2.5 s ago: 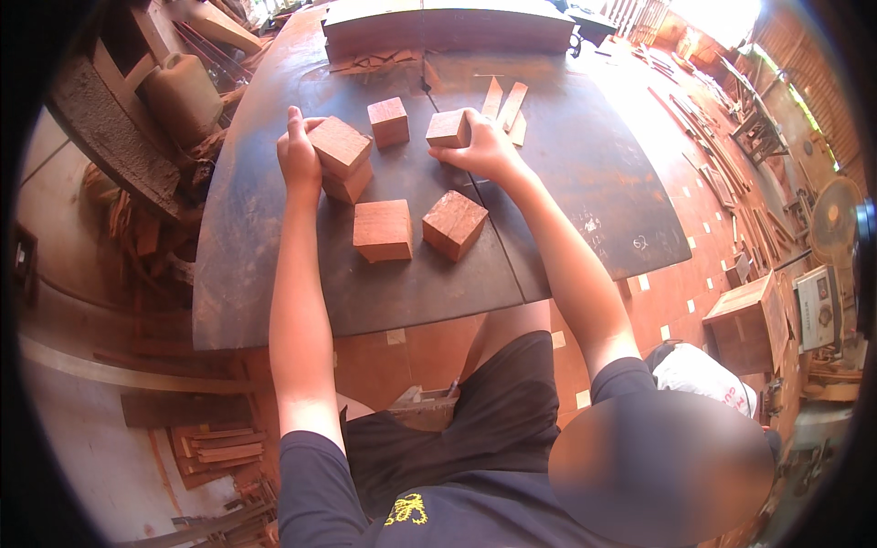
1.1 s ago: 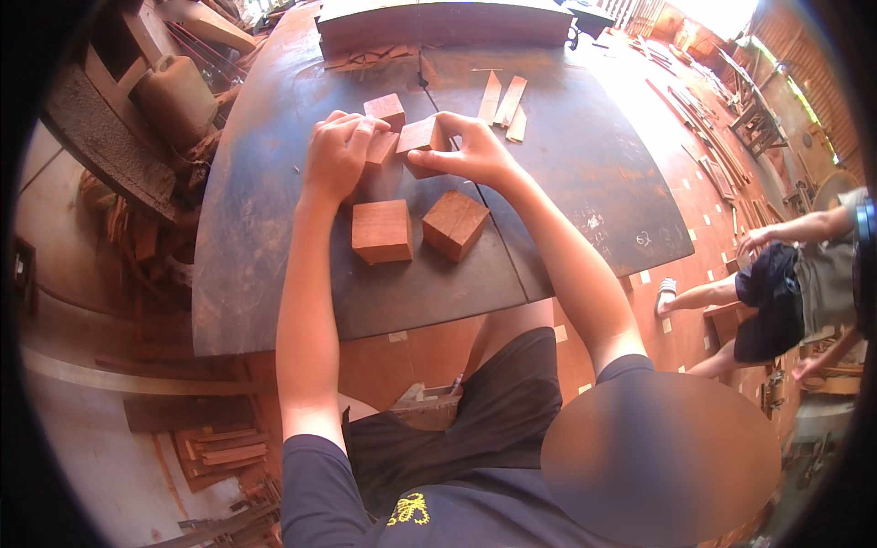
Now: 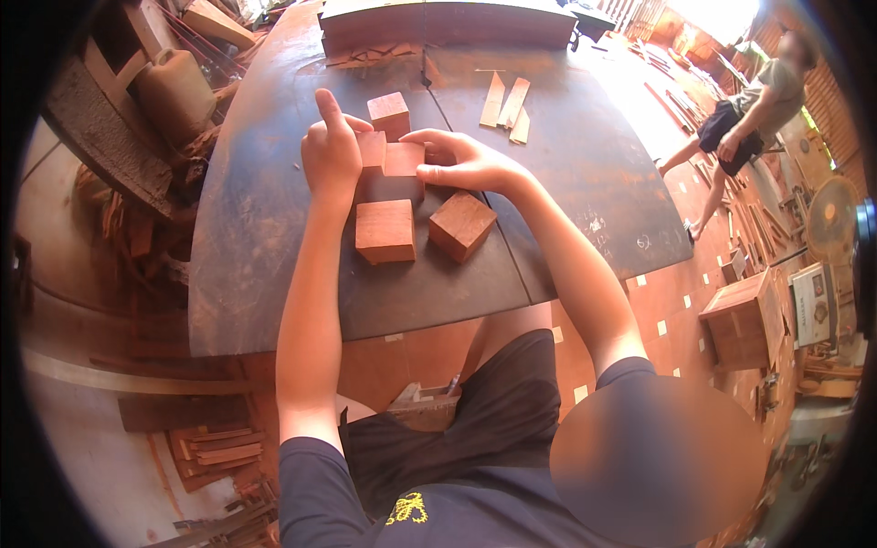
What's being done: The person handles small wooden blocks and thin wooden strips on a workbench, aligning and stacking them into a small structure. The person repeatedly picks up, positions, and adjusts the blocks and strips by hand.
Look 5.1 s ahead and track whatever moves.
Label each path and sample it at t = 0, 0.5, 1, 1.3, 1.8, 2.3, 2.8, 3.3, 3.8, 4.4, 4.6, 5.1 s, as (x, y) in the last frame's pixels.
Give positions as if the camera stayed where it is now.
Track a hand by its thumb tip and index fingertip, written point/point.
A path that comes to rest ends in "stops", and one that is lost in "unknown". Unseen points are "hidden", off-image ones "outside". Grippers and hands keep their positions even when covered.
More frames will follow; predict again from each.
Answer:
reddish wooden cube: (389, 115) (389, 115) (373, 99) (448, 108) (453, 117) (451, 113) (466, 113) (447, 133) (447, 155) (445, 153) stops
left hand: (321, 89)/(367, 134) (327, 84)/(361, 118) (344, 90)/(355, 115) (358, 88)/(369, 117) (349, 86)/(362, 122) (344, 89)/(357, 124) (344, 90)/(355, 124) (346, 91)/(356, 124) (337, 92)/(349, 125) stops
right hand: (416, 171)/(406, 139) (414, 111)/(408, 98) (374, 114)/(386, 91) (461, 104)/(470, 84) (462, 119)/(469, 87) (464, 101)/(466, 89) (484, 97)/(473, 98) (463, 113)/(445, 110) (444, 129)/(434, 129) (423, 171)/(415, 138) (423, 175)/(416, 140) (413, 183)/(418, 145)

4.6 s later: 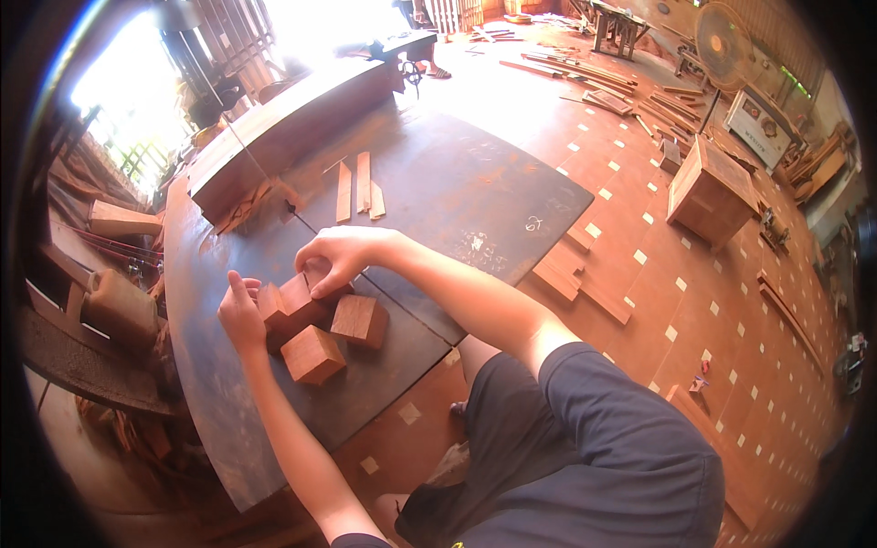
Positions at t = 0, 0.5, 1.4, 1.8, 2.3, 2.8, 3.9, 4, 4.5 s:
reddish wooden block: (273, 306) (271, 306) (273, 304) (271, 303) (279, 304) (287, 305) (286, 301) (280, 304) (219, 303)
reddish wooden cube: (300, 300) (300, 300) (296, 294) (295, 292) (287, 293) (292, 275) (310, 262) stops
left hand: (230, 272)/(255, 288) (231, 272)/(255, 288) (238, 270)/(260, 282) (236, 269)/(257, 292) (244, 274)/(255, 291) (248, 281)/(252, 273) (279, 297)/(260, 270) (294, 313)/(271, 275) (225, 295)/(187, 272)
right hand: (320, 299)/(305, 272) (317, 310)/(308, 275) (314, 303)/(305, 269) (312, 303)/(304, 270) (306, 298)/(299, 267) (302, 266)/(298, 243) (331, 253)/(316, 229) stops

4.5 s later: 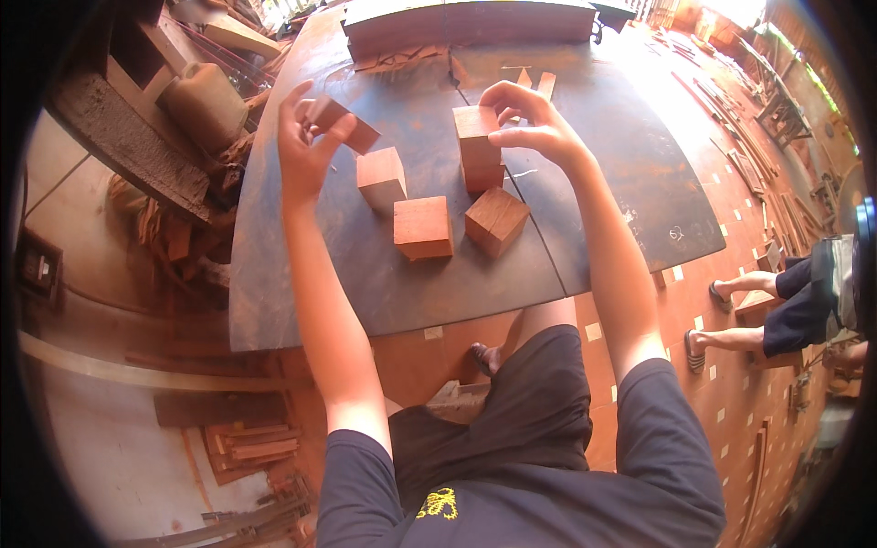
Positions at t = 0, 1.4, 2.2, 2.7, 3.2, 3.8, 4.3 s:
reddish wooden block: (343, 126) (328, 98) (373, 114) (336, 114) (331, 113) (331, 112) (349, 102)
reddish wooden cube: (477, 134) (432, 122) (515, 108) (519, 137) stops
reddish wooden cube: (422, 227) (422, 227) (422, 227) (422, 227) (422, 229) (419, 117) (422, 135)
left hand: (357, 120)/(321, 80) (354, 102)/(349, 97) (388, 139)/(385, 106) (351, 135)/(346, 89) (341, 119)/(327, 101) (341, 116)/(328, 103) (367, 117)/(361, 104)
right hand: (496, 140)/(487, 112) (445, 150)/(450, 99) (544, 113)/(525, 87) (536, 143)/(524, 118) (440, 238)/(419, 186) (430, 134)/(429, 104) (443, 137)/(428, 120)

